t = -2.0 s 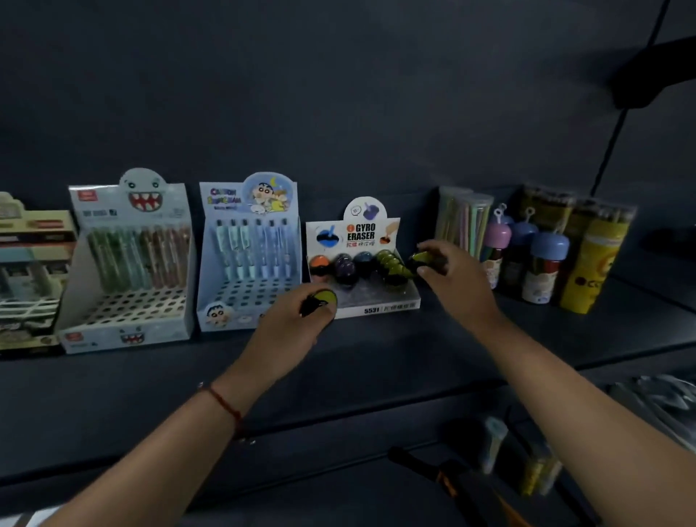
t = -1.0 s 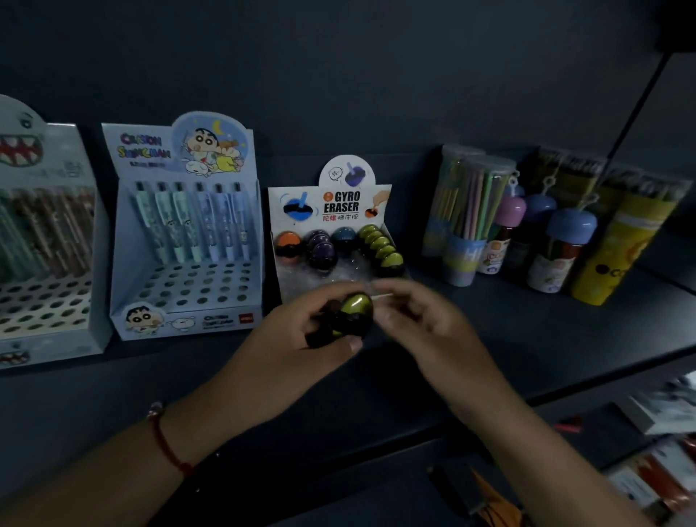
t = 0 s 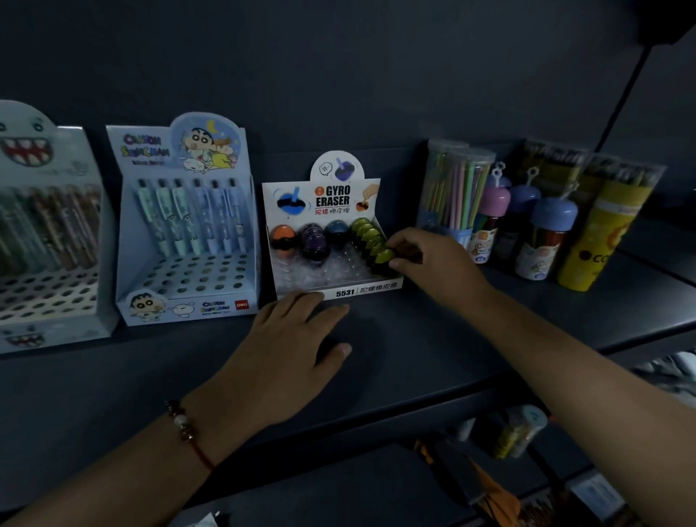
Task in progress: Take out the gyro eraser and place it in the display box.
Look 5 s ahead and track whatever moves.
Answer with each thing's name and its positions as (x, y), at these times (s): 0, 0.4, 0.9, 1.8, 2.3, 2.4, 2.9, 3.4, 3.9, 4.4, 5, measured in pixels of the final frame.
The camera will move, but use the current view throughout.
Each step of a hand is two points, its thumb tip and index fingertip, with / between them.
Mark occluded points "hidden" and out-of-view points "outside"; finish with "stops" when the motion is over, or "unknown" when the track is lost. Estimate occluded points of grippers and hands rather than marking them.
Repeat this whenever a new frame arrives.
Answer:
left hand: (348, 345)/(350, 297) (352, 346)/(355, 301) outside unknown
right hand: (391, 264)/(388, 247) (398, 273)/(395, 233) (608, 470)/(611, 411) unknown

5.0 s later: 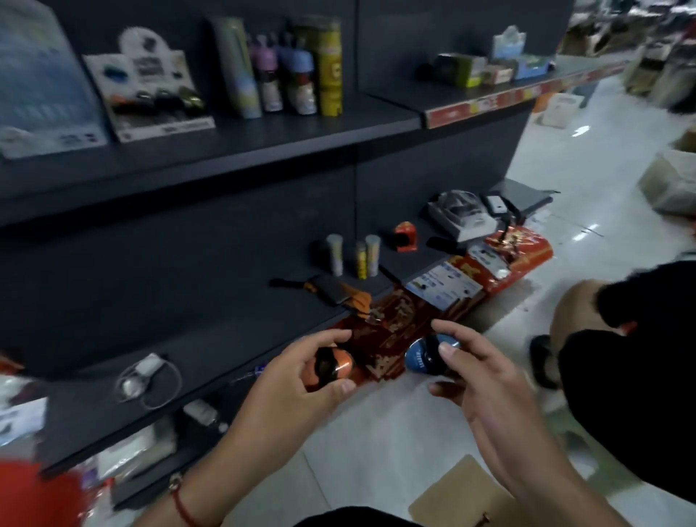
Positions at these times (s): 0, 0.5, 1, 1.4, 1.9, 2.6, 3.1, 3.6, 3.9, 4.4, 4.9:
orange and black gyro eraser: (327, 366) (78, 232) (53, 125) (111, 103) (100, 101) (122, 95) (143, 75) (149, 72) (154, 89) (137, 80) (108, 74)
blue and black gyro eraser: (432, 354) (176, 201) (143, 64) (165, 84) (164, 94) stops
left hand: (355, 385)/(355, 332) (118, 246)/(103, 218) (81, 131)/(78, 113) (122, 113)/(130, 90) (118, 119)/(124, 92) (149, 124)/(143, 91) (146, 124)/(149, 100) (138, 126)/(152, 110) (141, 128)/(153, 111) (146, 128)/(154, 103) (133, 133)/(146, 112)
right hand: (441, 346)/(431, 326) (178, 199)/(173, 184) (147, 64)/(141, 48) (164, 86)/(157, 76) (171, 92)/(167, 89) (146, 117)/(135, 101) (167, 91)/(163, 81) (163, 84)/(161, 70) (166, 99)/(167, 91) (167, 93)/(166, 85) (194, 117)/(198, 108)

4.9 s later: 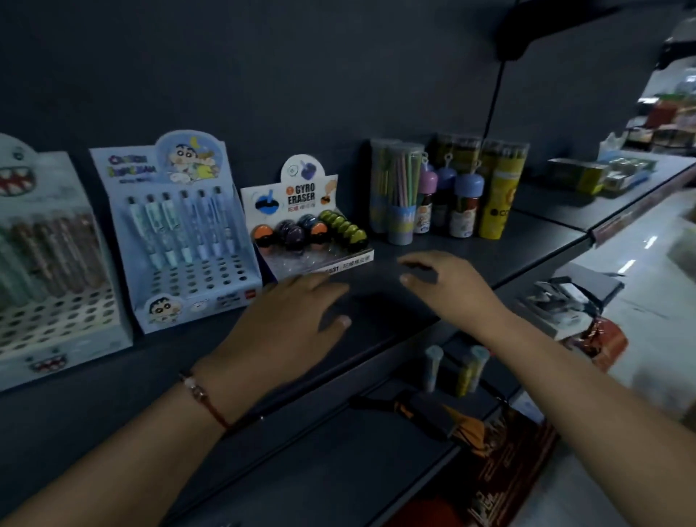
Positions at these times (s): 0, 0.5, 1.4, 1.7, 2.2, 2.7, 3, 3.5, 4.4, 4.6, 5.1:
orange and black gyro eraser: (318, 234) (322, 227) (270, 237) stops
left hand: (352, 314)/(353, 276) (312, 305)/(301, 290) (306, 304)/(303, 289) (307, 303)/(305, 290) (370, 333)/(377, 306) outside outside outside outside outside outside
right hand: (400, 274)/(395, 257) (327, 240)/(317, 222) (269, 240)/(272, 230) (267, 240)/(267, 232) (374, 274)/(368, 249) outside outside outside outside outside outside

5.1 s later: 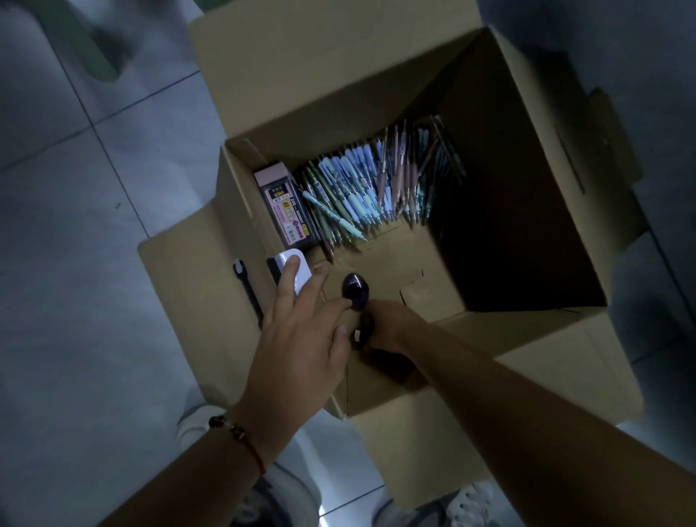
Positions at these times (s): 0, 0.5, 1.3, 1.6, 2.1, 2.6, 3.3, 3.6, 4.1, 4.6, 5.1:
purple and black gyro eraser: (363, 329) (337, 326) (259, 313) (246, 311) hidden hidden hidden hidden hidden hidden hidden
left hand: (338, 327)/(347, 306) (345, 310)/(359, 285) (250, 273)/(277, 272) (248, 296)/(279, 265) unknown
right hand: (367, 342)/(367, 321) (346, 331)/(345, 311) (339, 295)/(355, 275) (356, 294)/(377, 292) unknown

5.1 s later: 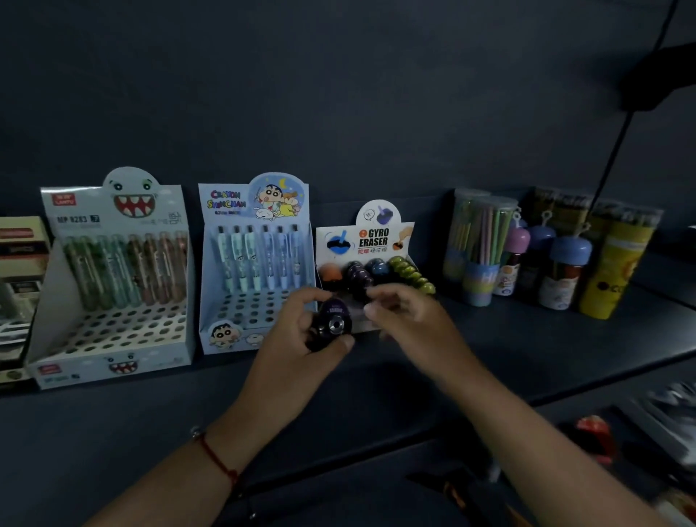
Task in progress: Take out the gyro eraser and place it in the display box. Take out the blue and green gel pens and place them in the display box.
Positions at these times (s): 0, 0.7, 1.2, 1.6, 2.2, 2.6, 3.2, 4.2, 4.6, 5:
purple and black gyro eraser: (331, 323) (403, 292) (369, 293) (364, 297) (370, 297) (370, 297) hidden hidden hidden hidden
left hand: (353, 340)/(340, 298) (363, 381)/(365, 328) (362, 377)/(361, 332) (361, 378)/(362, 336) (369, 380)/(373, 336) outside/(619, 490) unknown
right hand: (367, 309)/(365, 294) (407, 294)/(407, 275) (373, 298)/(371, 280) (370, 303)/(376, 290) (380, 304)/(379, 278) (588, 432)/(584, 374) unknown

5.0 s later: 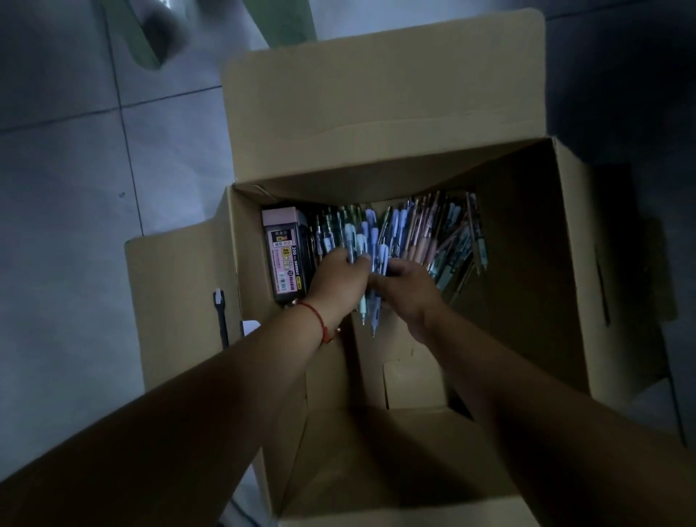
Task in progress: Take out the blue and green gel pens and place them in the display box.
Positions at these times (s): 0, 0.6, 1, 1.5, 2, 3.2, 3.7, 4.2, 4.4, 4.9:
blue gel pen: (378, 288) (379, 328) outside hidden hidden hidden hidden hidden hidden hidden
bunch of blue and green gel pens: (358, 272) (358, 298) (182, 519) hidden hidden hidden hidden hidden hidden hidden
left hand: (368, 249)/(366, 263) (381, 252)/(364, 272) (261, 300)/(304, 394) unknown
right hand: (364, 278)/(366, 286) (369, 311)/(352, 313) (555, 526)/(438, 488) unknown

